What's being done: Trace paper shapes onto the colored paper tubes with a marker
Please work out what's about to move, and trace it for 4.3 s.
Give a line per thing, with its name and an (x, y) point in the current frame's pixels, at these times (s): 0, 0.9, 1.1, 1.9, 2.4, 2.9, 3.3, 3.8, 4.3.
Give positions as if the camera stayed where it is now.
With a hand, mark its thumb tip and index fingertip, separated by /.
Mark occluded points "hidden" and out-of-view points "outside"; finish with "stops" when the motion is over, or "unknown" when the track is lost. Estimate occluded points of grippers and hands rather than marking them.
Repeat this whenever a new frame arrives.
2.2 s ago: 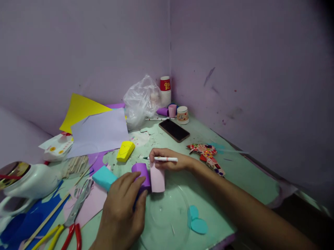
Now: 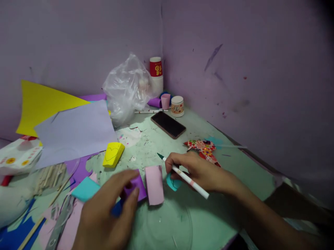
white marker with green tip: (183, 176) (167, 175) (167, 174) (170, 168) stops
teal heart-shaped paper cutouts: (173, 183) (158, 183) (157, 184) (156, 180) stops
purple paper tube: (136, 185) (136, 185) (136, 185) (136, 185) (136, 185) (136, 185) (129, 186) (114, 175) (117, 170)
dark blue paper tube: (118, 207) (118, 207) (118, 207) (118, 207) (118, 207) (118, 207) (100, 228) (111, 224) (105, 222)
left hand: (137, 191)/(142, 177) (149, 186)/(150, 182) (150, 184)/(149, 182) (153, 181)/(153, 177) (155, 181)/(151, 180) (154, 176)/(156, 166) (145, 219)/(148, 223) (151, 185)/(136, 166) (138, 189)/(121, 169)
right hand: (176, 178)/(170, 178) (156, 179)/(155, 174) (153, 180)/(156, 175) (158, 184)/(159, 167) (159, 183)/(158, 168) stops

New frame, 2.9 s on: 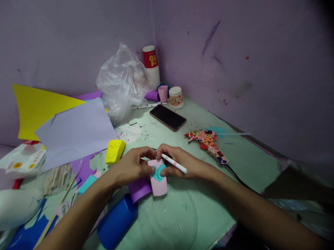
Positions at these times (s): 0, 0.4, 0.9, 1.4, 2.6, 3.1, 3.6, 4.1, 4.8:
white marker with green tip: (171, 160) (171, 161) (171, 161) (171, 161) (171, 162) (171, 162) (182, 147) (173, 157) (170, 158)
purple paper tube: (139, 187) (131, 182) (115, 172) (117, 168) stops
dark blue paper tube: (117, 221) (107, 223) (117, 219) (111, 217) stops
left hand: (155, 170)/(157, 160) (150, 211)/(153, 214) (154, 179)/(137, 162) (140, 184)/(121, 166) (161, 172)/(151, 163) (161, 171)/(152, 164) stops
right hand: (162, 176)/(160, 161) (163, 174)/(160, 162) (163, 174)/(161, 162) (163, 175)/(160, 162) (163, 175)/(160, 162) (164, 174)/(160, 163) (173, 141)/(161, 152) (153, 164)/(158, 168) (151, 167)/(154, 170)

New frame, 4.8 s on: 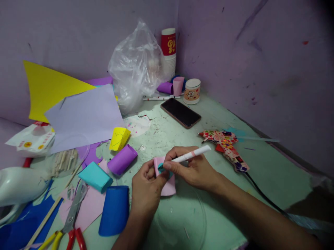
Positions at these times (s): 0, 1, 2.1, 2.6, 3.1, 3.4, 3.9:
white marker with green tip: (185, 157) (187, 153) (190, 158) (190, 156) (190, 156) (190, 155) (192, 152)
right hand: (163, 164)/(165, 168) (166, 158)/(168, 161) (169, 163)/(171, 167) (169, 160)/(172, 165) (169, 162)/(171, 166) (169, 160)/(171, 164) (171, 157)/(174, 161)

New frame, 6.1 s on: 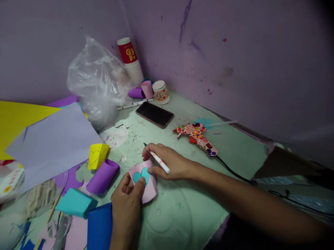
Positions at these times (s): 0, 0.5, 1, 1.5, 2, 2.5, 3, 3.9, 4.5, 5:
white marker with green tip: (157, 158) (156, 159) (170, 147) (163, 153) (163, 153) (164, 154) (164, 157) (156, 157) (154, 157) (153, 160)
right hand: (151, 171)/(144, 159) (151, 171)/(143, 159) (154, 147)/(152, 156) (148, 156)/(149, 164) (148, 158)/(150, 165) (150, 159)/(151, 166) (149, 163)/(153, 170) (146, 166)/(142, 155) (143, 170)/(141, 158) (144, 175)/(143, 164)

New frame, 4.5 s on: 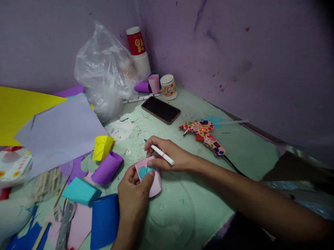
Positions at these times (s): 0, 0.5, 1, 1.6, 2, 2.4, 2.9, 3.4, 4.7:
white marker with green tip: (160, 152) (159, 154) (161, 155) (184, 141) (186, 170) (177, 168) (164, 156) (164, 155) (185, 141)
right hand: (148, 164)/(146, 152) (149, 169)/(149, 158) (152, 166)/(150, 157) (166, 133)/(154, 141) (163, 178)/(161, 178) (158, 181)/(157, 183) (157, 174)/(146, 153) (156, 173)/(146, 154) (169, 141)/(160, 148)

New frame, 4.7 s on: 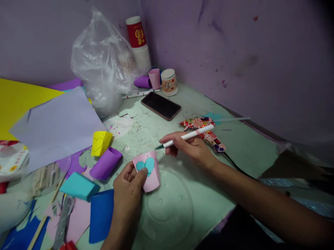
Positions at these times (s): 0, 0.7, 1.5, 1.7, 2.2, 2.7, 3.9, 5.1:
white marker with green tip: (185, 137) (173, 161) (175, 156) (175, 155) (181, 149) (178, 166) (182, 153) (154, 147)
left hand: (150, 167)/(146, 159) (149, 166)/(146, 159) (149, 166)/(146, 158) (150, 167)/(146, 158) (149, 167)/(147, 159) (149, 168)/(147, 159) (150, 168)/(146, 158) (155, 172)/(140, 162)
right hand: (169, 136)/(160, 144) (154, 169)/(154, 176) (158, 164)/(157, 168) (159, 161)/(158, 166) (164, 152)/(163, 159) (156, 173)/(157, 178) (162, 151)/(156, 147) (143, 166)/(143, 156)

